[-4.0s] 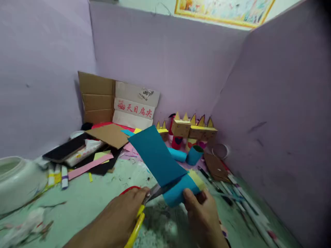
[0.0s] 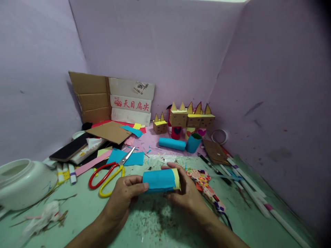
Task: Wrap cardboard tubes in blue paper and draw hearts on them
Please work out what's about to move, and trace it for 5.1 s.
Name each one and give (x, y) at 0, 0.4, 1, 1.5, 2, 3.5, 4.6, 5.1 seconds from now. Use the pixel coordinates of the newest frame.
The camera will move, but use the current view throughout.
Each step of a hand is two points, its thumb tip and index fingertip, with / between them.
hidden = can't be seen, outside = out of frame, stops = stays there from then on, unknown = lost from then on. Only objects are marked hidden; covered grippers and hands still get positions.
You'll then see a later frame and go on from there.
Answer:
blue-wrapped tube with yellow end: (161, 180) (158, 176) (165, 177) (153, 186) (163, 190) (148, 182) (147, 180) (142, 174)
short blue-wrapped tube: (193, 143) (193, 143) (193, 143) (193, 143) (193, 143) (170, 188) (175, 178) (190, 142)
left hand: (149, 183)/(147, 189) (148, 182)/(145, 190) (154, 194)/(146, 165) (158, 204)/(156, 178) (166, 206)/(169, 185) (154, 200)/(156, 182) (155, 198)/(153, 181) (149, 184)/(144, 182)
right hand: (168, 197)/(169, 167) (174, 186)/(171, 177) (171, 188)/(167, 190) (166, 191)/(166, 174) (160, 201)/(159, 182) (167, 191)/(169, 170) (168, 186)/(171, 168) (189, 144)/(191, 138)

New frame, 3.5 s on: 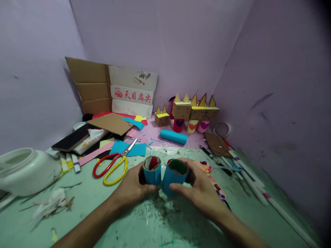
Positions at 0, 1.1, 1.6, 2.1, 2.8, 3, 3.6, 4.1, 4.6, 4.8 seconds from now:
scissors with red and yellow handles: (115, 163) (115, 163) (115, 163) (115, 163) (115, 163) (115, 163) (111, 146) (90, 154) (88, 160) (88, 160)
blue-wrapped tube with yellow end: (152, 172) (151, 170) (146, 164) (154, 171) (161, 170) (161, 172) (159, 175) (159, 177) (160, 172) (169, 158)
blue paper strip: (129, 149) (129, 149) (129, 149) (129, 149) (129, 149) (129, 149) (129, 149) (129, 149) (128, 137) (142, 168)
short blue-wrapped tube: (174, 177) (179, 168) (193, 134) (191, 137) stops
left hand: (158, 189)/(160, 171) (159, 186)/(157, 171) (154, 173)/(147, 171) (162, 189)/(162, 175) (153, 177)/(155, 170) (138, 160)/(137, 156) (106, 156)/(110, 146) (104, 154)/(104, 142) (124, 145)/(126, 146) (143, 162)/(140, 165)
right hand: (171, 180)/(173, 161) (172, 175)/(175, 159) (191, 137)/(193, 131) (147, 180)/(150, 163) (163, 167)/(167, 156) (161, 167)/(166, 159) (158, 170)/(164, 167) (160, 174)/(164, 169) (160, 168)/(164, 164) (170, 154)/(172, 152)

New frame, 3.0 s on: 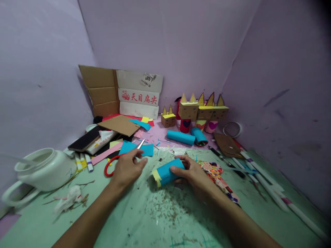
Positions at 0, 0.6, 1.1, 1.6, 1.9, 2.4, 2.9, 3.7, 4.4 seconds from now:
scissors with red and yellow handles: (116, 161) (120, 146) (101, 154) (100, 160) stops
blue-wrapped tube with yellow end: (169, 172) (167, 175) (167, 177) (168, 171) (176, 158) (175, 161) (172, 163) (167, 187) (165, 187)
blue paper strip: (137, 149) (137, 149) (137, 149) (136, 137) (151, 167) (164, 186) (163, 185) (162, 170) (160, 169)
left hand: (146, 159)/(145, 156) (116, 156)/(119, 146) (114, 154)/(113, 143) (132, 145)/(134, 146) (151, 162)/(148, 165) (165, 177)/(159, 186) (153, 158)/(161, 153) (155, 204)/(164, 181) (151, 203)/(167, 176)
right hand: (169, 167)/(174, 159) (166, 170)/(172, 167) (168, 173)/(172, 169) (168, 168)/(172, 164) (178, 154)/(180, 152) (172, 163)/(176, 157) (171, 171)/(177, 158) (175, 194)/(171, 197) (169, 194)/(167, 198)

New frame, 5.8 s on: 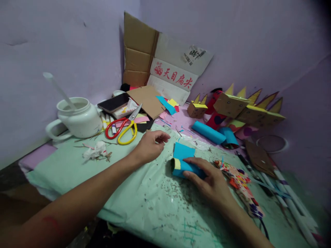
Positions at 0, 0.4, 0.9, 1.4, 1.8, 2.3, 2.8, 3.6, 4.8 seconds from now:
blue-wrapped tube with yellow end: (186, 169) (187, 168) (188, 164) (194, 165) (191, 164) (191, 156) (193, 162) (196, 173) (196, 175)
blue paper strip: (184, 154) (183, 154) (184, 158) (194, 163) (191, 160) (188, 160) (191, 164) (190, 165) (186, 168)
left hand: (160, 146)/(169, 140) (163, 160)/(170, 160) (171, 174)/(174, 178) (188, 164)/(188, 168) (191, 159)/(194, 156) (188, 161)/(190, 143) (186, 171)/(194, 149) (193, 158)/(182, 162) (191, 163)/(187, 166)
right hand: (184, 171)/(183, 162) (185, 169)/(185, 162) (184, 157)/(185, 157) (201, 153)/(187, 157) (199, 152)/(190, 157) (200, 163)/(199, 152) (184, 169)/(188, 152) (190, 177)/(185, 153) (185, 189)/(188, 167)

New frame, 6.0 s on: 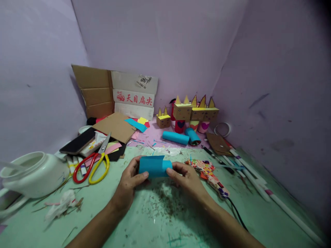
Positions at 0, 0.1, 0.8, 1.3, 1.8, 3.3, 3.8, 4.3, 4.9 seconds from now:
blue-wrapped tube with yellow end: (156, 167) (157, 166) (168, 161) (168, 160) (167, 161) (165, 167) stops
blue paper strip: (152, 165) (153, 165) (146, 166) (150, 173) (156, 171) (159, 175) stops
left hand: (149, 170)/(147, 159) (151, 170)/(148, 158) (143, 166)/(145, 164) (136, 174)/(143, 171) (154, 174)/(148, 179) (154, 172)/(146, 178) (152, 173)/(147, 179) (153, 175)/(149, 172) (158, 178)/(157, 179)
right hand: (166, 168)/(167, 173) (164, 170)/(166, 176) (173, 158)/(172, 167) (174, 155)/(177, 163) (170, 158)/(172, 162) (165, 168)/(168, 168) (165, 169)/(169, 168) (163, 171)/(168, 168) (161, 174)/(166, 171)

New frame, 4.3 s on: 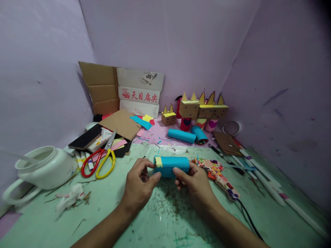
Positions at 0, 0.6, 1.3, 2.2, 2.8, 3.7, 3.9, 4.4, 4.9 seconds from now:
blue paper strip: (165, 173) (163, 173) (163, 173) (156, 157) (157, 156) (151, 157) stops
colorful patterned glue gun: (217, 174) (217, 174) (217, 174) (215, 174) (232, 162) (193, 182) stops
left hand: (159, 173)/(155, 170) (164, 176)/(163, 176) (166, 177)/(167, 173) (161, 178)/(162, 181) (161, 177)/(163, 177) (158, 179)/(164, 185) (157, 180)/(162, 188) (159, 179)/(162, 188) (157, 180)/(163, 186)
right hand: (170, 169)/(174, 166) (167, 172)/(173, 169) (168, 170)/(173, 169) (221, 169)/(225, 174) (221, 173)/(224, 180) (190, 199)/(184, 195) (191, 199)/(185, 199) (187, 201)/(185, 201) (191, 199)/(186, 200)

